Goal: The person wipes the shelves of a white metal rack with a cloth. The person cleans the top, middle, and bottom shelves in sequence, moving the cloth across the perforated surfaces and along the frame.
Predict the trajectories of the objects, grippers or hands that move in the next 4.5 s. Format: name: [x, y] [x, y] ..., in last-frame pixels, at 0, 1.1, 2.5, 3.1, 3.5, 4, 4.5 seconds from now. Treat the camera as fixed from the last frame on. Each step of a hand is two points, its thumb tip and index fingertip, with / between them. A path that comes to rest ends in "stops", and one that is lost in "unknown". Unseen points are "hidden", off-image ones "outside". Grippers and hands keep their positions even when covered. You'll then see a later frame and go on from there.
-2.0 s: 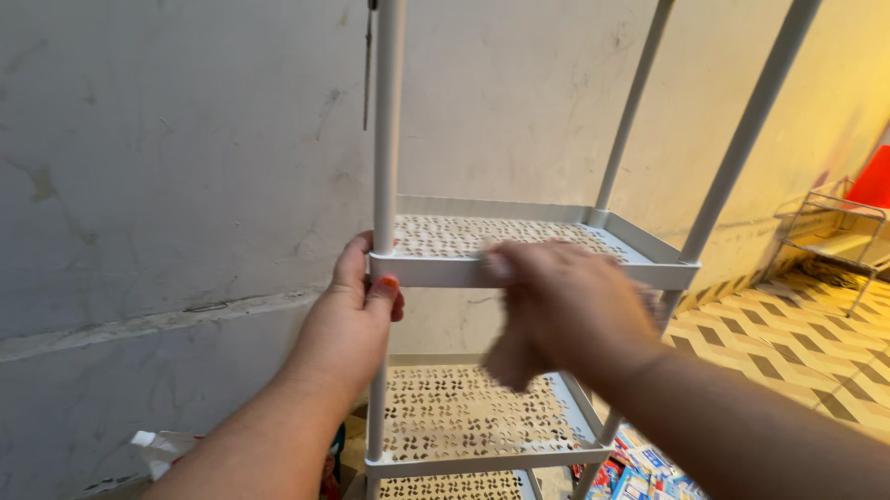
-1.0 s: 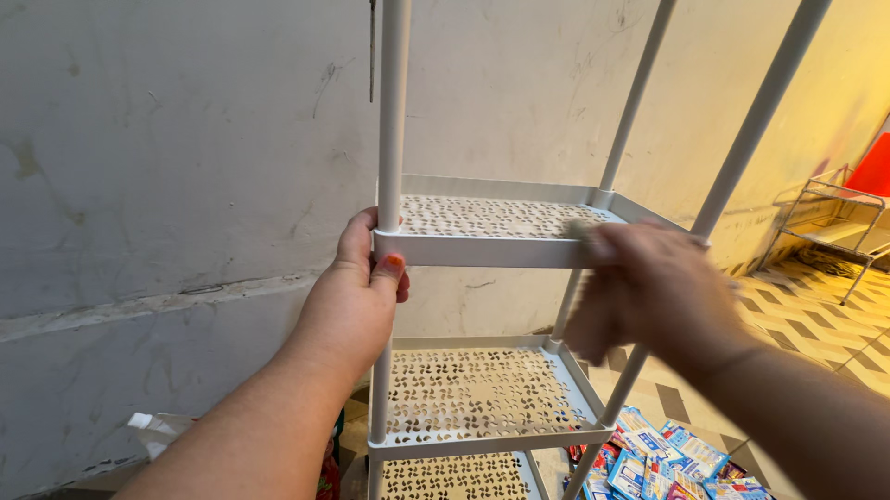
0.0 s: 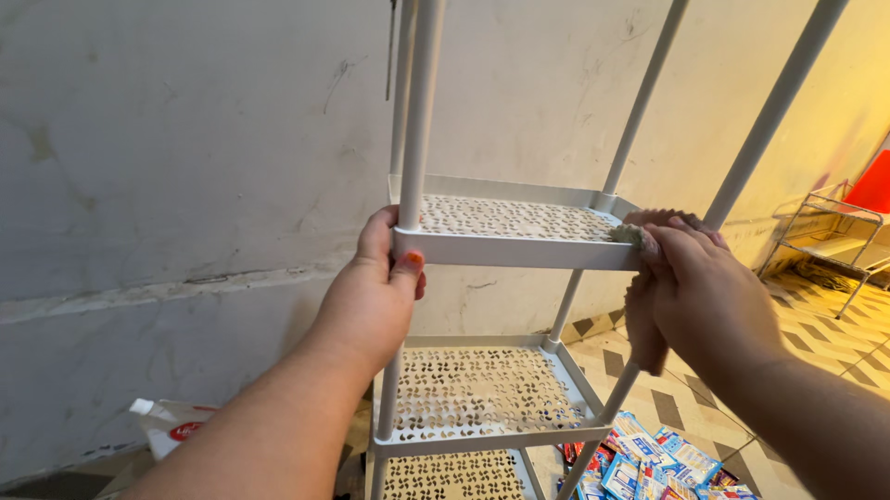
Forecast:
pinkish-brown and green cleaning cloth: [648, 285] [521, 293] [630, 298] [455, 317] [657, 306] [467, 333] [654, 318]
left hand: [419, 255]/[407, 213] [440, 276]/[399, 205] [427, 288]/[413, 207] [414, 281]/[407, 204] [411, 290]/[407, 202] [407, 282]/[402, 203] [403, 282]/[391, 209]
right hand: [650, 250]/[640, 226] [519, 267]/[511, 223] [659, 259]/[654, 232] [469, 276]/[466, 229] [656, 259]/[656, 239] [489, 261]/[466, 231] [646, 259]/[636, 245]

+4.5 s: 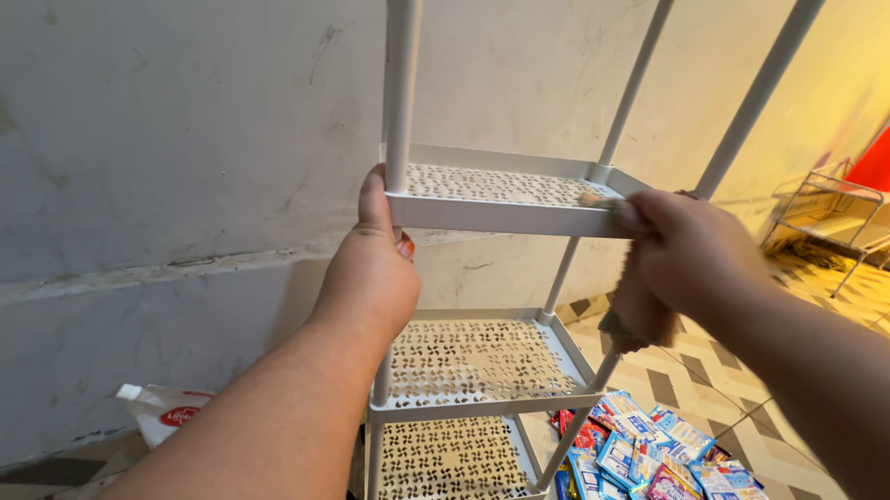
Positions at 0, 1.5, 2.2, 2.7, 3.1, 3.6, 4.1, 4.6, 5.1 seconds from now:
pinkish-brown and green cleaning cloth: [640, 285] [580, 279] [433, 291] [615, 278] [426, 288] [640, 289] [507, 300] [607, 258] [660, 257]
left hand: [393, 250]/[381, 177] [378, 253]/[371, 168] [380, 214]/[367, 169] [373, 240]/[365, 175] [376, 250]/[373, 171] [378, 240]/[365, 169] [387, 244]/[370, 169] [388, 239]/[374, 164] [394, 243]/[384, 165]
right hand: [633, 227]/[624, 215] [586, 240]/[568, 210] [429, 221]/[415, 186] [631, 213]/[631, 205] [423, 213]/[408, 186] [658, 240]/[648, 207] [537, 264]/[503, 203] [538, 269]/[548, 199] [630, 246]/[634, 190]

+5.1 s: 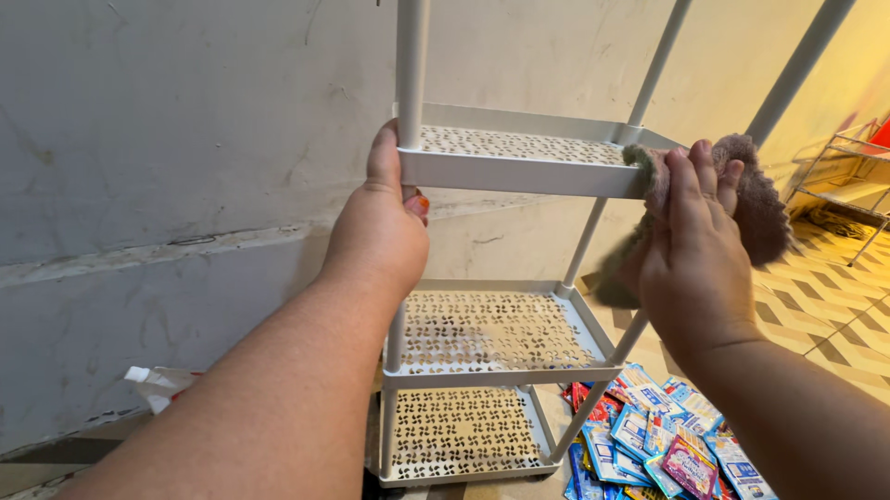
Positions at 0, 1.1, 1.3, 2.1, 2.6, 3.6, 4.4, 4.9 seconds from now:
pinkish-brown and green cleaning cloth: [688, 215] [478, 249] [496, 253] [532, 241] [538, 304] [402, 347] [405, 387] [402, 362]
left hand: [405, 206]/[394, 123] [421, 202]/[412, 121] [421, 204]/[412, 117] [394, 217]/[393, 117] [418, 246]/[400, 249] [400, 206]/[400, 169] [421, 234]/[426, 232] [395, 238]/[410, 247]
right hand: [655, 205]/[662, 144] [482, 169]/[473, 142] [501, 177]/[482, 152] [551, 254]/[534, 214] [600, 258]/[587, 249] [391, 314]/[393, 298] [390, 349]/[397, 350] [389, 298]/[394, 282]

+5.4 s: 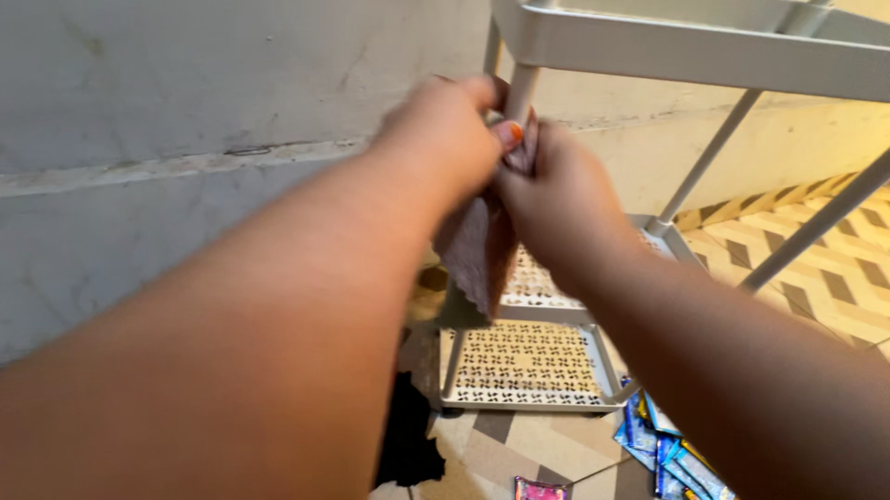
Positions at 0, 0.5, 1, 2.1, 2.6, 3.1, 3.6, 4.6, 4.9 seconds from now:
pinkish-brown and green cleaning cloth: [480, 243] [513, 330] [776, 332] [815, 253] [706, 333] [792, 258] [718, 319] [786, 249] [716, 334]
left hand: [517, 127]/[516, 115] [585, 146]/[549, 126] [507, 131]/[520, 120] [604, 124]/[685, 9] [580, 164]/outside [588, 170]/outside [580, 157]/outside [588, 161]/outside [573, 125]/outside
right hand: [492, 168]/[498, 157] [499, 263]/[496, 253] [823, 258]/[795, 243] outside [744, 289]/[744, 277] [870, 184]/outside [777, 253]/[761, 251] [878, 169]/[868, 165] [779, 254]/[781, 247]

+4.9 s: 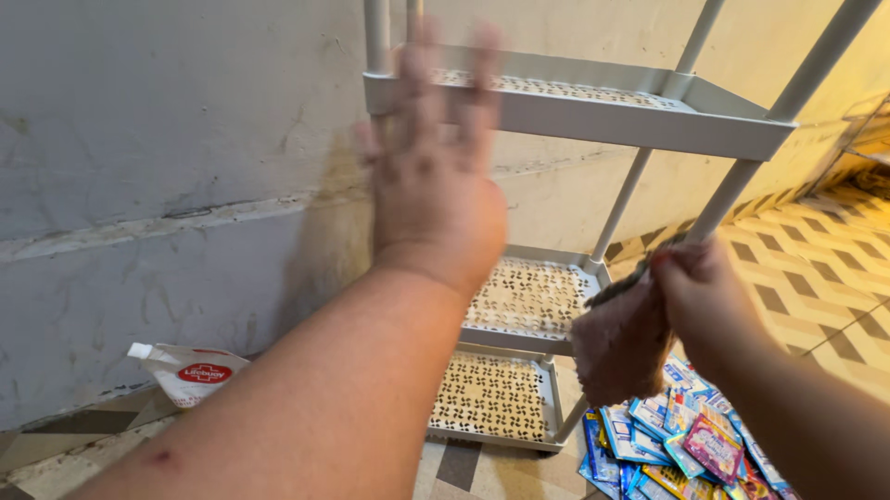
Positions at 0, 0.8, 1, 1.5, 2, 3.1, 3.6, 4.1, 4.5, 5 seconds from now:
pinkish-brown and green cleaning cloth: [623, 331] [587, 278] [551, 296] [449, 295] [448, 288] [483, 292] [516, 269] [569, 274] [505, 275] [484, 276]
left hand: [449, 170]/[490, 23] [446, 262]/[412, 221] [446, 309]/[393, 262] [429, 325]/[401, 277] [435, 323]/[401, 268] [429, 317]/[414, 284] [431, 321]/[411, 277] [432, 322]/[402, 271] stops
right hand: [658, 254]/[660, 248] [604, 230]/[630, 212] [561, 299]/[563, 283] [436, 298]/[429, 265] [445, 310]/[424, 282] [556, 291]/[542, 274] [503, 296]/[508, 292] [559, 284]/[564, 263] [496, 303]/[500, 280] [494, 298]/[484, 288]

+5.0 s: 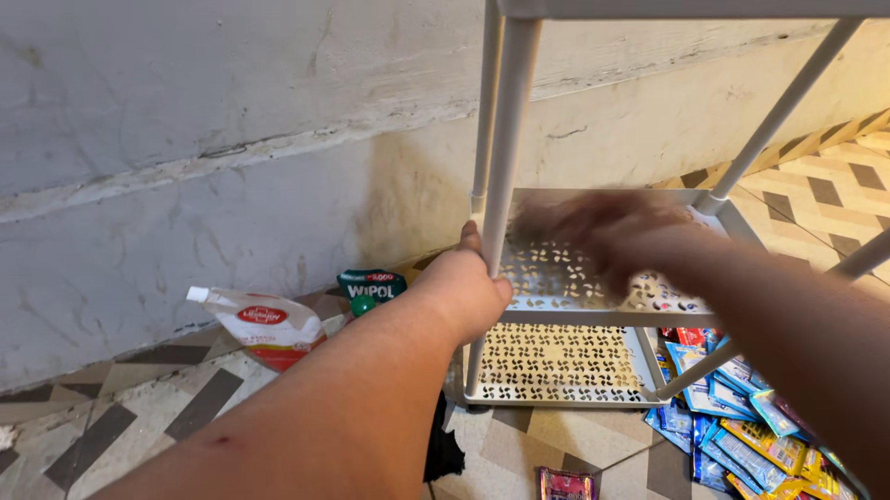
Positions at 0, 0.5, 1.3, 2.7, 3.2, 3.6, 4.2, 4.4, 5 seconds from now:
pinkish-brown and green cleaning cloth: [570, 225] [544, 266] [676, 232] [537, 238] [612, 223] [671, 225] [667, 223] [548, 218] [536, 245]
left hand: [504, 283]/[467, 218] [503, 279]/[469, 215] [505, 280]/[464, 219] [512, 284]/[501, 248] [510, 282]/[501, 253] [510, 282]/[499, 253] [512, 285]/[504, 243] [521, 288]/[505, 236] [522, 288]/[501, 245]
right hand: [583, 254]/[568, 240] [577, 277]/[538, 251] [647, 259]/[632, 244] [551, 288]/[535, 243] [599, 269]/[611, 239] [629, 232]/[655, 197] [623, 248]/[632, 222] [555, 257]/[540, 231] [557, 284]/[521, 260]

